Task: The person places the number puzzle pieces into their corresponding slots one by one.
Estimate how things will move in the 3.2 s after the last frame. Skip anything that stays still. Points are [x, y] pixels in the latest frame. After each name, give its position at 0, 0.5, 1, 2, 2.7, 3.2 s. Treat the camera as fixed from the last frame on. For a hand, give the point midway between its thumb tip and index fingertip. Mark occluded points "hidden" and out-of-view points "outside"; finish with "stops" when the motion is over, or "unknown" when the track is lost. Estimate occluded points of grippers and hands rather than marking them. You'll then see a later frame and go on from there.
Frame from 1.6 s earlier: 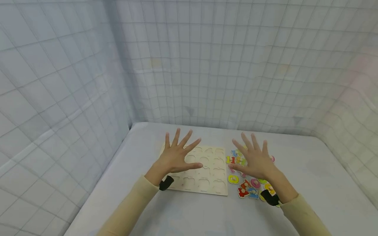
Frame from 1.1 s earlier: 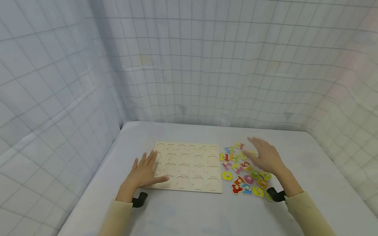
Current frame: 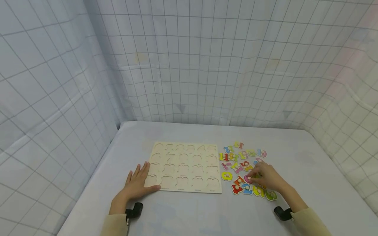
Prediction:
pink number 0 puzzle piece: [249, 179] [240, 169] [195, 155] [158, 148] stops
right hand: [241, 179] [233, 170] [190, 155] [152, 149] [152, 148] [164, 151]

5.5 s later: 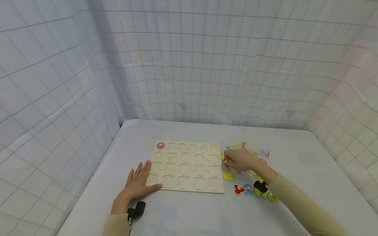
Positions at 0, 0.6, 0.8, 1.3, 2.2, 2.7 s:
red-orange number 1 puzzle piece: [225, 162] [180, 146] [173, 146] stops
right hand: [219, 163] [175, 146] [168, 147] [164, 146] [164, 146] [173, 148]

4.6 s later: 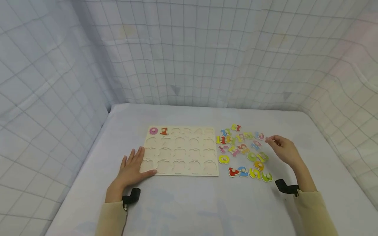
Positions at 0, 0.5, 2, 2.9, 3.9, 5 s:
blue number 2 puzzle piece: [243, 172] [243, 172] [189, 138] [174, 132] stops
right hand: [260, 140] [253, 152] [185, 139] [168, 131] [180, 132] [242, 137]

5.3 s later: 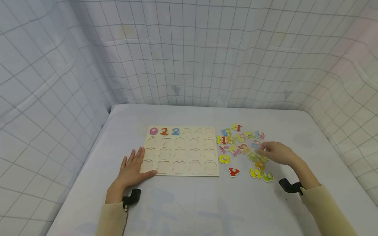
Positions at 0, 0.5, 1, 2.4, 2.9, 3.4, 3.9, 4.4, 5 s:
green number 3 puzzle piece: [268, 177] [268, 177] [267, 177] [186, 132] stops
right hand: [252, 153] [260, 169] [262, 177] [183, 131] [180, 131] [181, 131] [196, 135] [223, 157] [227, 173]

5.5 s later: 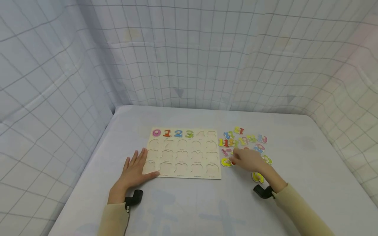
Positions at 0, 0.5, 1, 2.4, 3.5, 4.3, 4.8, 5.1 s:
red number 4 puzzle piece: [233, 161] [208, 138] [200, 135] stops
yellow number 5 puzzle piece: [258, 177] [258, 177] [258, 177] [258, 177] [258, 177] [256, 176] [242, 159] [224, 141]
right hand: [227, 161] [203, 139] [194, 134] [210, 129] [253, 150] [252, 177] [238, 160] [219, 143]

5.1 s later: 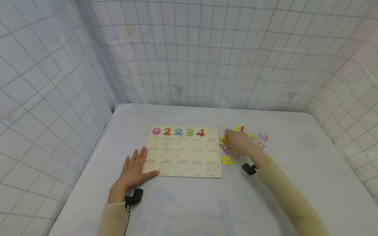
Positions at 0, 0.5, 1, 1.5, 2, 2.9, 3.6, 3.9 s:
yellow number 5 puzzle piece: [224, 140] [211, 133] stops
right hand: [219, 142] [205, 133] [205, 133] [205, 134] [232, 144] [258, 170] [249, 153] [240, 144]

